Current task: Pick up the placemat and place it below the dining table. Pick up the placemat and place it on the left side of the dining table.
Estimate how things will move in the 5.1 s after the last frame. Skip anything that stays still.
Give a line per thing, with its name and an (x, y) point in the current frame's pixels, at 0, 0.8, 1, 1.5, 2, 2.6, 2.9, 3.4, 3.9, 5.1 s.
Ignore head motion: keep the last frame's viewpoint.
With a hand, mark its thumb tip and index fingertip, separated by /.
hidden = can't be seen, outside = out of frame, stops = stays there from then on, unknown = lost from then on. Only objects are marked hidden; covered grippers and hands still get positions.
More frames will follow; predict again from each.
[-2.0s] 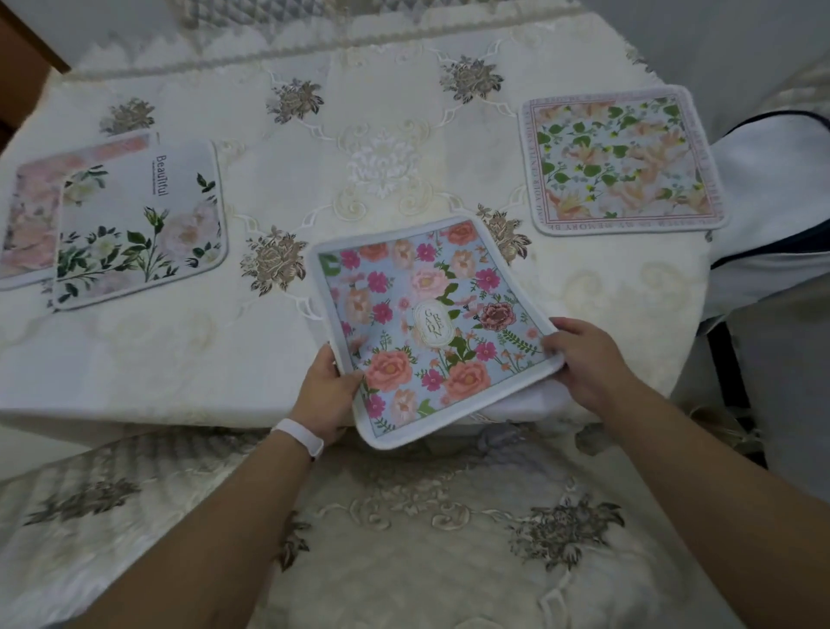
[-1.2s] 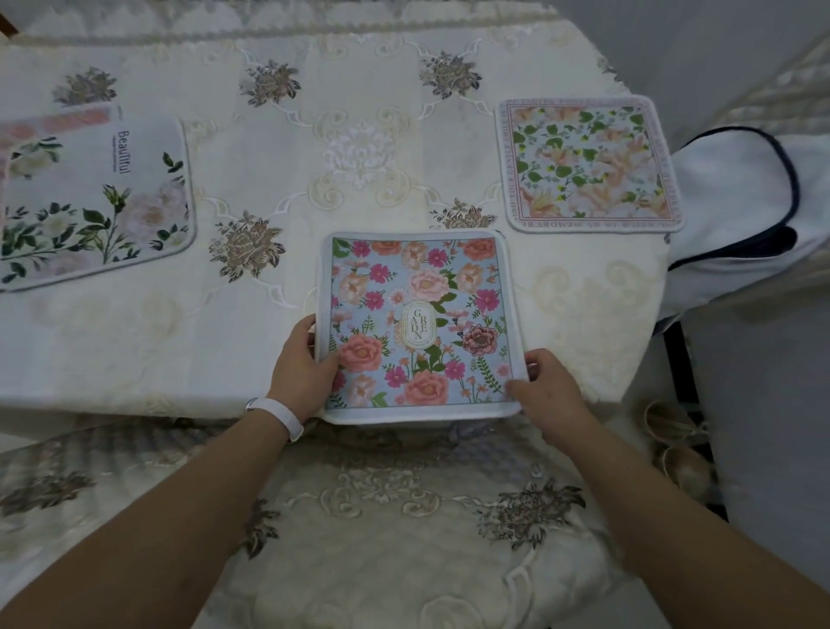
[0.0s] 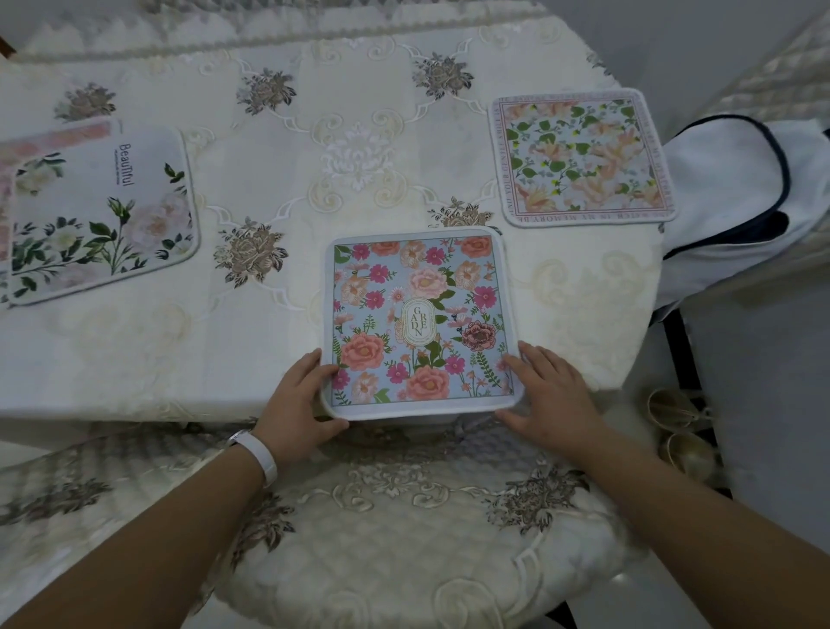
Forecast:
left hand: (348, 423)/(335, 363) (307, 411)/(292, 374) (274, 473)/(253, 429) outside outside outside outside outside outside outside
right hand: (494, 408)/(506, 350) (490, 352)/(485, 332) (428, 377)/(416, 349) outside/(96, 572) outside outside outside outside outside outside

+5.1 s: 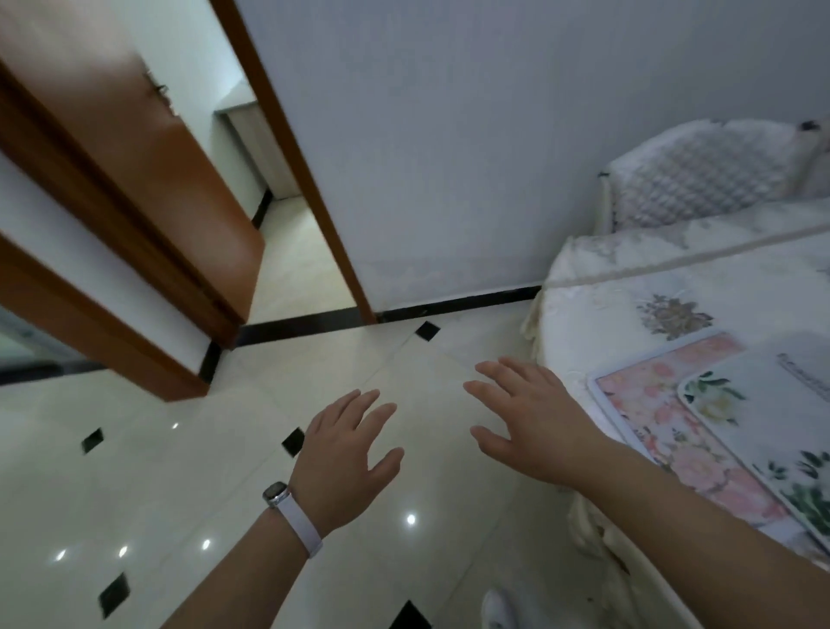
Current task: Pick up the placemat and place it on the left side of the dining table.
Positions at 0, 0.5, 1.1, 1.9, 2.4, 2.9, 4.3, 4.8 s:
white floral "Beautiful" placemat: (778, 421) (778, 421) (778, 421) (823, 436) (813, 444) (823, 441) (530, 166) (554, 128)
left hand: (397, 452)/(392, 412) (486, 370)/(493, 345) (579, 325)/(606, 318) (721, 352)/(718, 347) (741, 360)/(740, 360) (742, 362)/(751, 357) (475, 146)/(479, 138) (501, 113)/(504, 105)
right hand: (478, 432)/(475, 394) (567, 386)/(578, 365) (659, 404)/(703, 403) outside outside outside (553, 155)/(559, 151) (578, 112)/(582, 109)

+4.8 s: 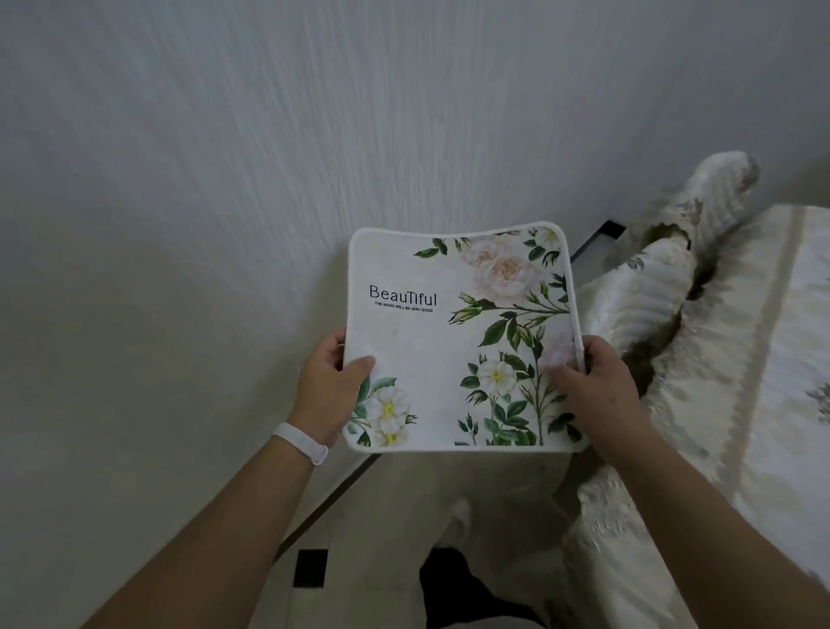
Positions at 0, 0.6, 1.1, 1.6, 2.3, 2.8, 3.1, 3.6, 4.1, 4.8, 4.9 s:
white floral "Beautiful" placemat: (463, 341) (560, 218) (616, 198) (713, 196) outside outside outside (827, 266) (816, 279) (811, 287) (811, 288)
left hand: (369, 361)/(365, 341) (476, 223)/(476, 210) (544, 194)/(550, 182) (646, 176)/(654, 168) (779, 197)/(793, 190) (817, 227)/outside (829, 213)/outside (827, 227)/outside (828, 228)/outside (760, 228)/(809, 242) (758, 226)/(806, 244)
right hand: (548, 357)/(555, 352) (628, 241)/(640, 234) (676, 217)/(683, 214) (768, 212)/(773, 216) outside outside outside (812, 280)/(818, 272) (799, 292)/(805, 295) (746, 270)/(782, 298) (742, 268)/(781, 297)

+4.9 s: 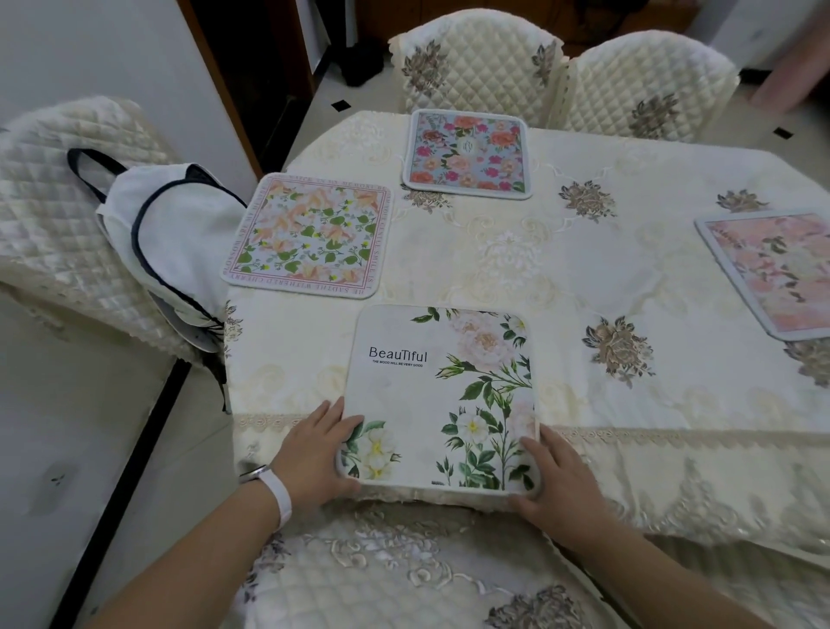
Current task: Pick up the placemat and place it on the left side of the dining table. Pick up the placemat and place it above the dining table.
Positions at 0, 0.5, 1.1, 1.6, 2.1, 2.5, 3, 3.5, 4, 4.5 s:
white floral "Beautiful" placemat: (441, 396) (455, 396) (464, 390) stops
left hand: (364, 487)/(360, 412) (377, 484)/(375, 412) (375, 451)/(368, 405) (520, 426)/(510, 391) (805, 451)/(751, 404) outside outside outside outside outside
right hand: (506, 495)/(521, 433) (519, 497)/(534, 437) (540, 469)/(547, 432) (664, 424)/(656, 390) outside outside outside outside outside outside

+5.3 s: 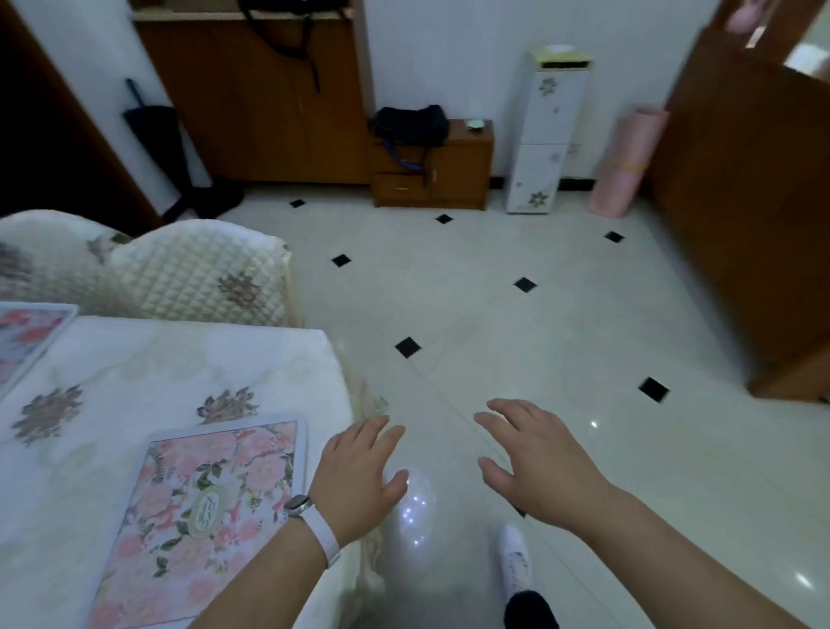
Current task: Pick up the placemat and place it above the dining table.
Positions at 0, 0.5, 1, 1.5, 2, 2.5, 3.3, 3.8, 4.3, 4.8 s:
pink floral placemat: (205, 516) (205, 516) (205, 516) (205, 516) (215, 512) (214, 513) (210, 412) (280, 283) (328, 199) (294, 185)
left hand: (402, 476)/(398, 438) (356, 416)/(329, 399) (242, 514)/(207, 523) (193, 596)/(169, 620) (193, 614)/outside (202, 602)/(194, 607) (165, 494)/(152, 497) (247, 321)/(238, 321) (302, 214)/(294, 216) (266, 198)/(260, 197)
right hand: (486, 462)/(484, 428) (424, 350)/(407, 336) (313, 385)/(289, 382) (255, 412)/(237, 403) (232, 423)/(231, 421) (235, 426)/(232, 424) (242, 338)/(238, 337) (318, 232)/(310, 228) (368, 164)/(363, 159) (328, 152)/(323, 147)

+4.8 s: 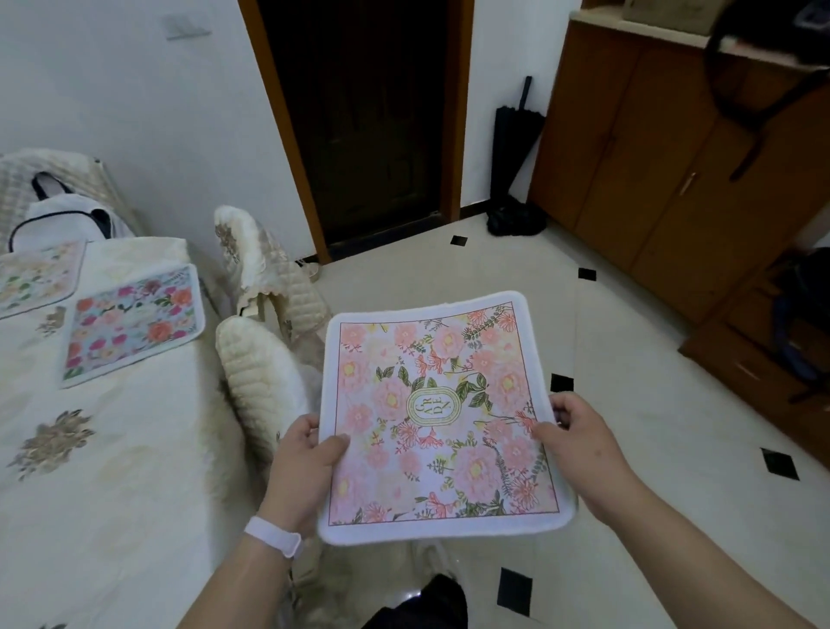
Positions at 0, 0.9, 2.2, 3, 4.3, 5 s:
pink floral placemat: (437, 415) (363, 264) (130, 414) (113, 472) (117, 515) (117, 499)
left hand: (343, 437)/(337, 428) (307, 300)/(299, 297) (117, 511)/(102, 520) (123, 549)/(106, 563) (192, 533)/(153, 547) (167, 551)/(137, 587)
right hand: (537, 425)/(532, 412) (429, 243)/(422, 236) (170, 334)/(162, 332) (138, 398)/(136, 395) (139, 424)/(126, 430) (170, 406)/(164, 407)

